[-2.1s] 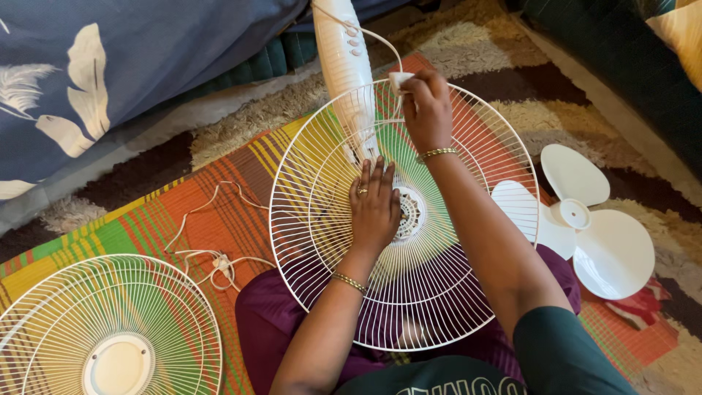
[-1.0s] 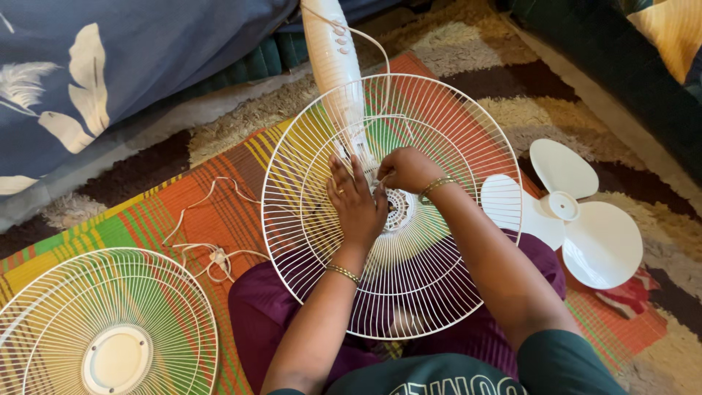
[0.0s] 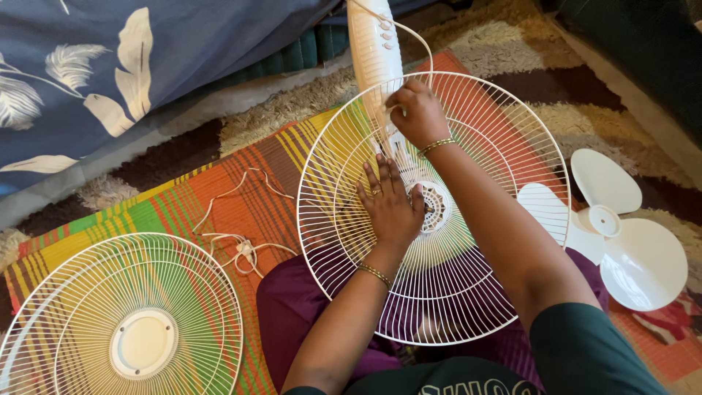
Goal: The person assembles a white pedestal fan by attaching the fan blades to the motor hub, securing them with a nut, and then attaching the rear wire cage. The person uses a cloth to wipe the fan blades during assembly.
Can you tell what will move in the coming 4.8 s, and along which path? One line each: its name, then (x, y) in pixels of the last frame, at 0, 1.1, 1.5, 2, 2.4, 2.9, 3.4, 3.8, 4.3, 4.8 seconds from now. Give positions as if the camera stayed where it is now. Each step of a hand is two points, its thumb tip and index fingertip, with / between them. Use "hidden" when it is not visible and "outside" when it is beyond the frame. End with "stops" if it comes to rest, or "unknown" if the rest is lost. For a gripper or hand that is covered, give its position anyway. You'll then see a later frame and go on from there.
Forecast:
small white wiping cloth: (392, 109) (375, 141) (358, 105) (382, 152) (393, 162) (408, 174) (402, 183) (381, 133) (370, 135) (392, 180)
left hand: (417, 186)/(388, 160) (416, 184)/(378, 161) (415, 184)/(378, 160) (414, 183)/(374, 160) (410, 189)/(386, 158) (403, 184)/(399, 163) (392, 188)/(397, 180) (373, 135)/(374, 130) (360, 138)/(359, 140) (391, 204)/(391, 195)
right hand: (395, 109)/(391, 108) (377, 135)/(376, 133) (361, 111)/(362, 105) (386, 157)/(385, 153) (406, 181)/(407, 177) (423, 176)/(420, 177) (420, 205)/(416, 198) (408, 197)/(411, 198) (411, 196)/(413, 196) (417, 189)/(412, 182)

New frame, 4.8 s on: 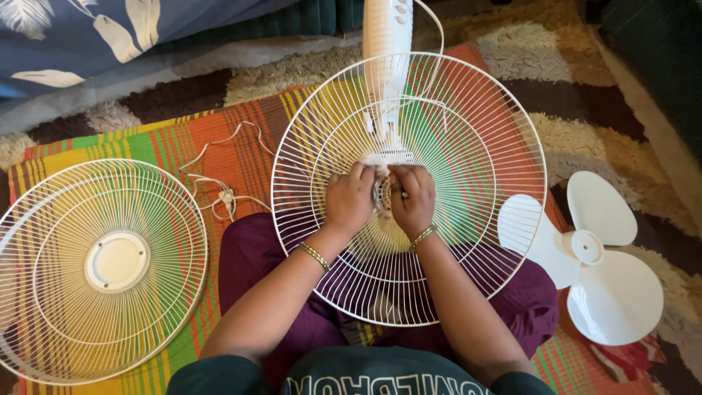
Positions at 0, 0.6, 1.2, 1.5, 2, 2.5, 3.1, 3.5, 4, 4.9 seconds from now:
small white wiping cloth: (375, 163) (353, 131) (364, 158) (355, 122) (325, 103) (350, 148) (347, 158) (338, 151) (300, 125) (372, 162)
white fan body with attached wire cage: (393, 194) (395, 196) (403, 191) (405, 192) (403, 188) (391, 185) (389, 188) (387, 186) (379, 184) (383, 175)
left hand: (370, 188)/(371, 178) (354, 146)/(350, 143) (365, 178)/(361, 166) (354, 141)/(353, 135) (324, 119)/(320, 114) (350, 164)/(355, 158) (283, 135)/(276, 123) (265, 128)/(284, 127) (265, 127)/(283, 124) (259, 124)/(282, 122)
right hand: (394, 176)/(391, 168) (394, 182)/(399, 174) (368, 192)/(384, 151) (349, 190)/(369, 152) (341, 196)/(357, 161) (369, 196)/(371, 160) (348, 191)/(354, 162) (337, 168)/(344, 144) (294, 160)/(299, 125) (379, 186)/(378, 175)

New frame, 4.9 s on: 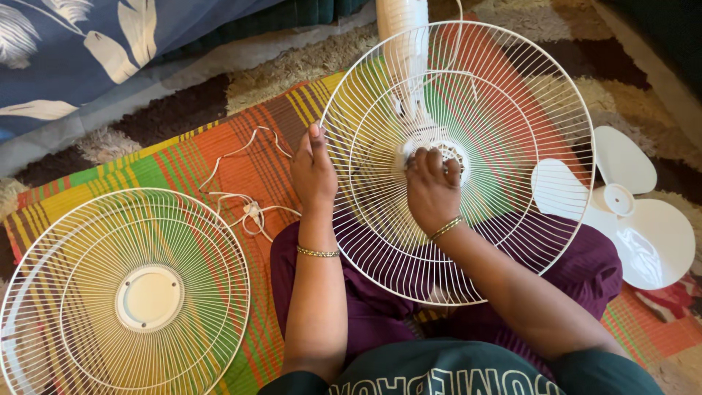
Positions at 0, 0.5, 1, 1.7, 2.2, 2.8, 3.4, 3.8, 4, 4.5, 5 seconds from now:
small white wiping cloth: (410, 153) (369, 148) (337, 145) (412, 160) (369, 170) (335, 166) (409, 164) (397, 168) (381, 176) (360, 183) (340, 198)
left hand: (312, 130)/(320, 125) (302, 134)/(319, 124) (302, 135)/(321, 126) (317, 135)/(331, 134) (314, 134)/(330, 131) (310, 139)/(329, 132) (353, 142)/(327, 130) (342, 138)/(329, 128) (339, 137)/(329, 128) (319, 135)/(327, 127) (319, 136)/(326, 127)
right hand: (422, 176)/(417, 165) (364, 172)/(367, 159) (332, 172)/(328, 142) (413, 185)/(417, 162) (371, 194)/(370, 168) (338, 191)/(327, 177) (411, 188)/(415, 164) (404, 191)/(404, 167) (385, 199)/(383, 171) (369, 209)/(363, 182) (346, 215)/(336, 203)

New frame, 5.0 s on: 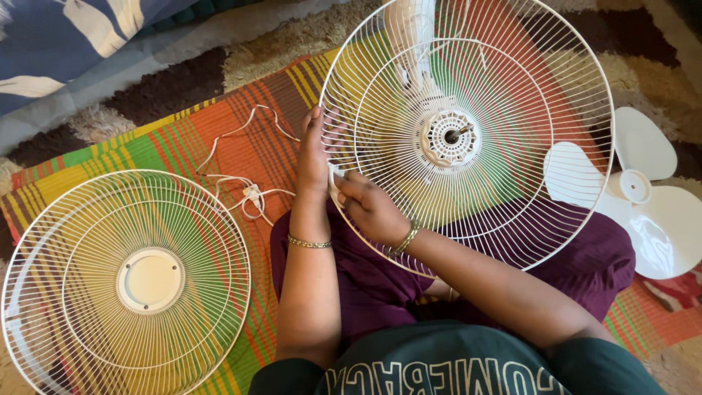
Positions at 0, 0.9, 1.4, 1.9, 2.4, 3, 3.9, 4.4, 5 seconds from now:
small white wiping cloth: (336, 179) (404, 155) (367, 180) (404, 171) (441, 162) (445, 180) (481, 148) (494, 193) (535, 209)
white fan body with attached wire cage: (451, 137) (451, 134) (448, 136) (466, 143) (469, 126) (479, 124) (482, 125) (483, 125) (483, 133)
left hand: (314, 113)/(322, 103) (335, 136)/(314, 121) (314, 162)/(309, 132) (371, 188)/(362, 137) (431, 166)/(433, 158) (441, 192)/(437, 192) (472, 159)/(464, 163) (481, 202)/(481, 199) (533, 216)/(519, 212)
right hand: (341, 197)/(331, 184) (420, 175)/(416, 145) (381, 201)/(371, 178) (369, 216)/(351, 211) (449, 173)/(446, 169) (452, 193)/(450, 188) (493, 158)/(490, 157) (506, 193)/(503, 191) (617, 171)/(618, 151)

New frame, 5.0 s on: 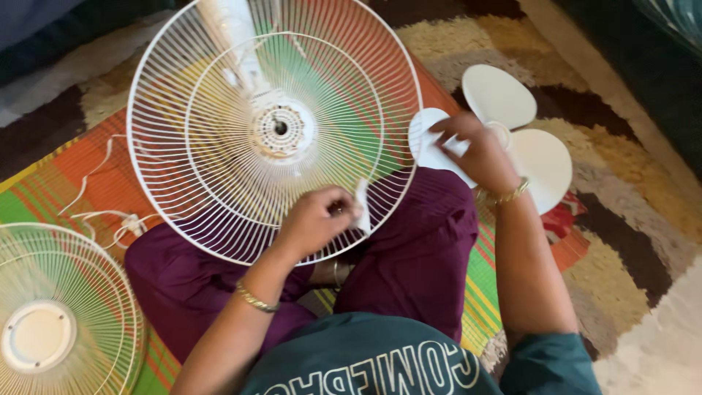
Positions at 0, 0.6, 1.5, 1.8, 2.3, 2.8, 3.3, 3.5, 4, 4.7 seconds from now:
small white wiping cloth: (361, 206) (325, 189) (325, 176) (352, 117) (297, 113) (269, 140) (198, 106) (163, 154) (175, 157) (155, 181)
white three-blade fan propeller: (496, 137) (499, 138) (581, 37) outside (359, 10) (301, 26) (265, 41) (289, 54) (290, 64) (280, 55)
left hand: (357, 214)/(350, 212) (308, 195)/(312, 196) (304, 183)/(311, 182) (347, 148)/(336, 137) (291, 125)/(170, 84) (243, 150)/(243, 128) (207, 185)/(237, 186) (190, 199)/(224, 163) (186, 196)/(212, 162) (197, 189)/(216, 164)
right hand: (445, 154)/(439, 135) (483, 147)/(499, 137) (529, 107)/(538, 97) (480, 72)/(488, 52) (376, 128)/(375, 111) (337, 144)/(373, 105) (205, 169)/(210, 104) (181, 200)/(160, 148) (197, 199)/(175, 144) (185, 243)/(167, 185)

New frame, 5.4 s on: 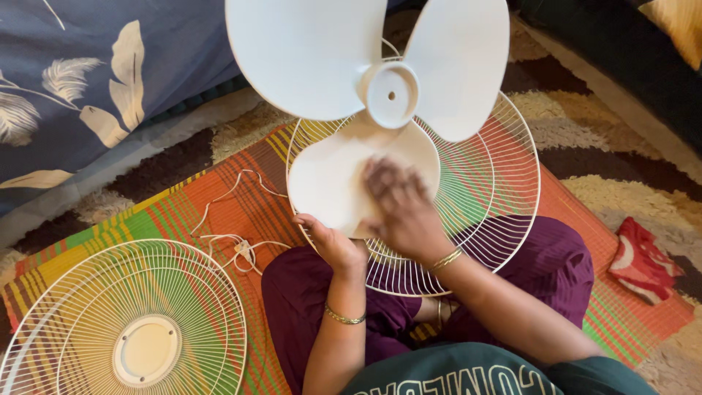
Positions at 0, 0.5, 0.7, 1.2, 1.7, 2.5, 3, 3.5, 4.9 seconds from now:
small white wiping cloth: (375, 170) (351, 176) (342, 196) (411, 140) (397, 186) (545, 138) (454, 188) (431, 114) (479, 156)
white three-blade fan propeller: (392, 95) (397, 102) (394, 97) (393, 101) (387, 103) (400, 112) (324, 131) (335, 116) (403, 154)
left hand: (293, 222)/(313, 188) (302, 216)/(329, 181) (295, 212)/(337, 192) (296, 213)/(308, 181) (292, 207)/(303, 181) (294, 207)/(316, 172) (347, 199)/(364, 180) (373, 222)/(372, 210) (421, 179)/(409, 137)
right hand: (363, 219)/(373, 170) (344, 225)/(346, 179) (353, 241)/(328, 211) (381, 200)/(394, 152) (416, 203)/(384, 190) (547, 123)/(536, 111) (456, 176)/(449, 168) (437, 126)/(437, 92) (474, 166)/(473, 165)

